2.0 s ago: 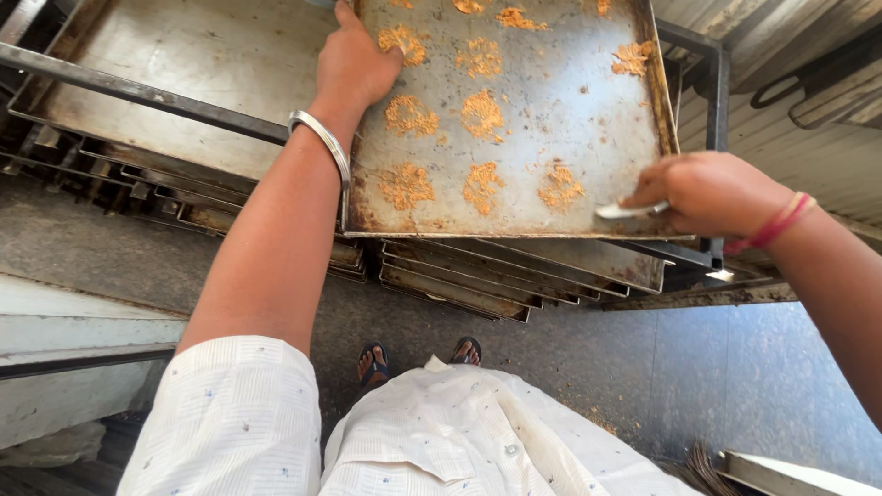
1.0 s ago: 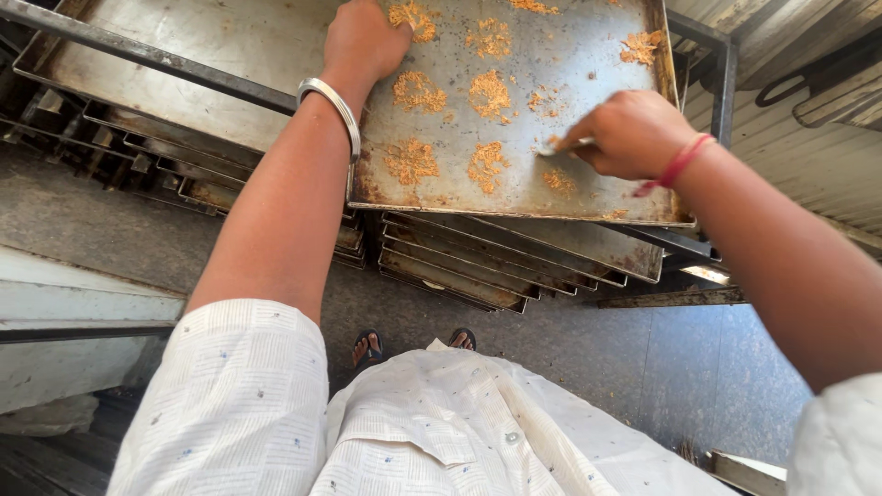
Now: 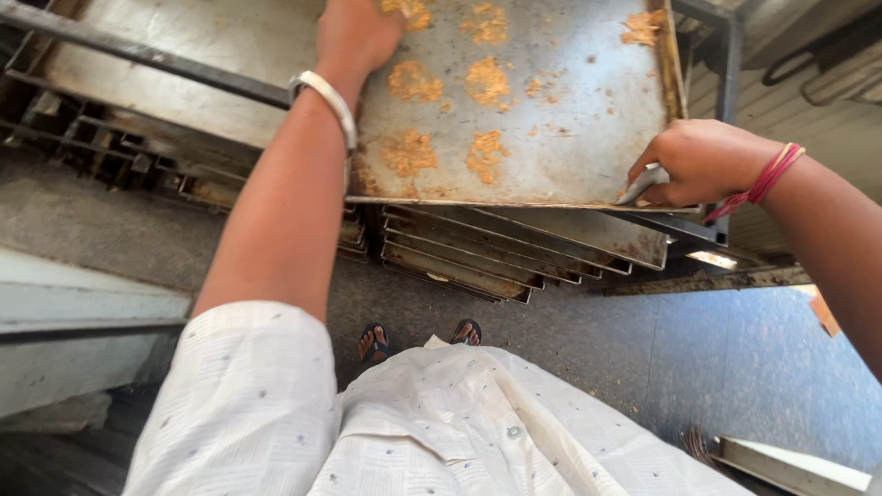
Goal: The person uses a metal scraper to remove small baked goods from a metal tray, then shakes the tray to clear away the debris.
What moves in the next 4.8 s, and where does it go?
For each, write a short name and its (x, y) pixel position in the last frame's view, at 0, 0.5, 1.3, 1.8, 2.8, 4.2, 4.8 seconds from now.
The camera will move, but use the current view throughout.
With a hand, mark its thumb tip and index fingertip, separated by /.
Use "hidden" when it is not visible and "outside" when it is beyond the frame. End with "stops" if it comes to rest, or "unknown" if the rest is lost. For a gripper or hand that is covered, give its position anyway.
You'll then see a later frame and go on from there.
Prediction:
flat metal scraper: (644, 183) (469, 129) (467, 112) (497, 107) (486, 87) (507, 45) outside
left hand: (403, 15)/(374, 5) (407, 22)/(376, 13) (404, 20)/(382, 11) (412, 23)/(378, 16) (412, 18)/outside (403, 20)/outside (400, 25)/outside
right hand: (637, 203)/(624, 187) (494, 134)/(492, 134) (488, 134)/(487, 126) (514, 120)/(519, 114) (496, 97)/(503, 87) (510, 61)/(523, 46) outside

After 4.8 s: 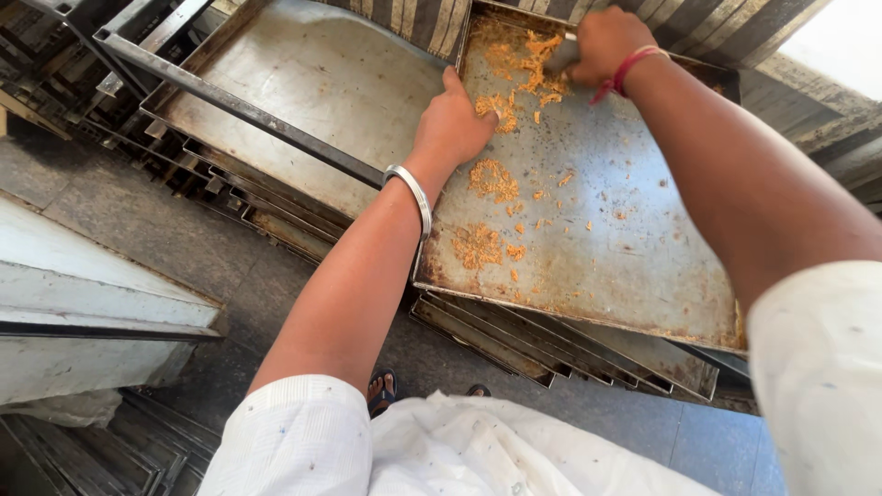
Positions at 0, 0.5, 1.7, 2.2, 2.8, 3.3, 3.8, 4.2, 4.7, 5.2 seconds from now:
metal baking tray with orange crumbs: (593, 168) (589, 165) (594, 162) (609, 207) (607, 237) (589, 233) (582, 237) (585, 234) (587, 225) (586, 226)
flat metal scraper: (562, 55) (544, 31) (572, 56) (671, 286) (491, 269) (464, 288) (458, 280) (459, 271) (461, 246) (476, 278)
left hand: (492, 115)/(438, 65) (490, 115)/(436, 62) (501, 111)/(445, 65) (504, 107)/(464, 76) (482, 165)/(480, 148) (481, 175)/(466, 132) (481, 172)/(489, 162) (484, 166)/(492, 155) (478, 158)/(482, 133) (482, 163)/(480, 132)
right hand: (572, 74)/(594, 54) (551, 59)/(576, 36) (569, 86)/(604, 59) (654, 309)/(678, 290) (503, 278)/(493, 271) (474, 304)/(479, 291) (475, 302)/(473, 293) (472, 293)/(467, 276) (485, 267)/(471, 254) (496, 289)/(496, 282)

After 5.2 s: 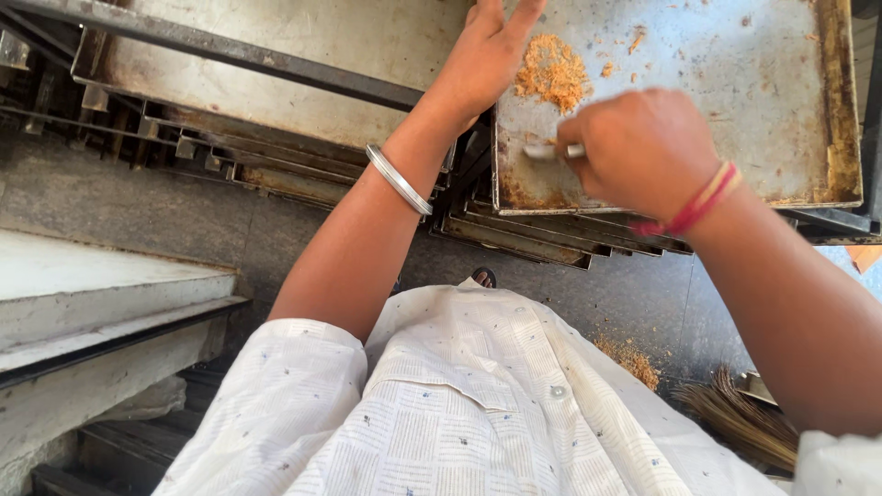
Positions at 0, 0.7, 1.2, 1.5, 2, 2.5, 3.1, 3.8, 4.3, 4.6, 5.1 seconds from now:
metal baking tray with orange crumbs: (671, 58) (661, 55) (669, 47) (665, 40) (669, 40) (661, 31) (662, 5) (655, 5) outside outside outside
flat metal scraper: (553, 152) (549, 148) (520, 104) (545, 164) (536, 135) (597, 150) (580, 110) (514, 52) (600, 41) outside outside
left hand: (535, 3)/outside (536, 6)/outside outside outside outside (526, 4)/outside outside outside outside outside outside
right hand: (580, 158)/(576, 151) (578, 167)/(569, 160) (549, 130)/(546, 119) (569, 163)/(554, 157) (559, 150)/(552, 138) (611, 153)/(609, 148) (594, 107)/(591, 106) (543, 72)/(540, 66) (595, 59)/(601, 51) outside (545, 14)/outside

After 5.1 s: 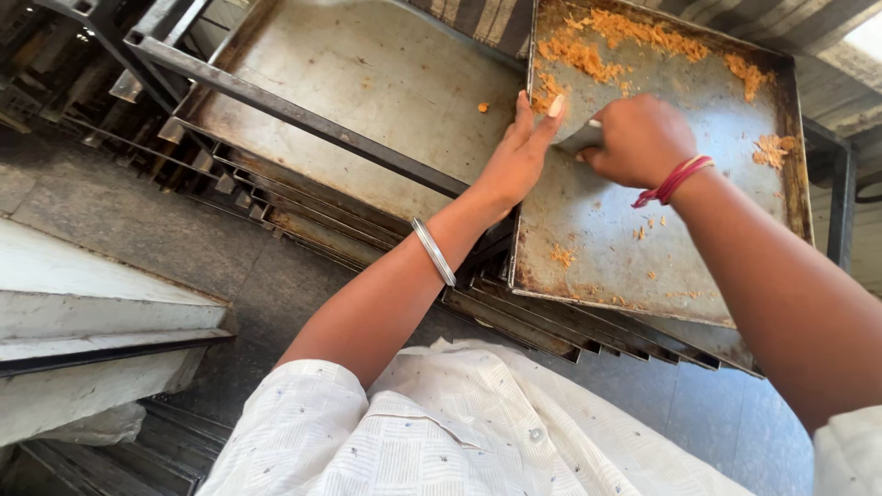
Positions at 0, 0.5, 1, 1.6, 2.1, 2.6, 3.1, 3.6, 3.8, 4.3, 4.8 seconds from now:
metal baking tray with orange crumbs: (661, 160) (665, 159) (661, 156) (658, 155) (670, 158) (687, 176) (696, 188) (710, 182) (714, 179) (730, 184) (727, 228)
flat metal scraper: (580, 138) (565, 75) (585, 3) (560, 49) (558, 75) (875, 310) (768, 274) (768, 272) (766, 266) (781, 275) (753, 321)
left hand: (554, 110)/(520, 94) (561, 115)/(520, 98) (573, 167)/(514, 92) (577, 167)/(512, 90) (573, 148)/(514, 80) (585, 137)/(533, 70) (599, 156)/(544, 74) (601, 148)/(553, 71) (599, 147)/(568, 85) (597, 171)/(597, 126) (566, 223)/(587, 154)
right hand: (586, 153)/(605, 144) (576, 97)/(592, 81) (590, 30)/(605, 13) (573, 66)/(584, 54) (569, 102)/(597, 79) (860, 294)/(878, 302) (754, 269)/(756, 278) (753, 269)/(741, 293) (751, 268)/(738, 295) (773, 278)/(756, 292) (744, 327)/(727, 349)

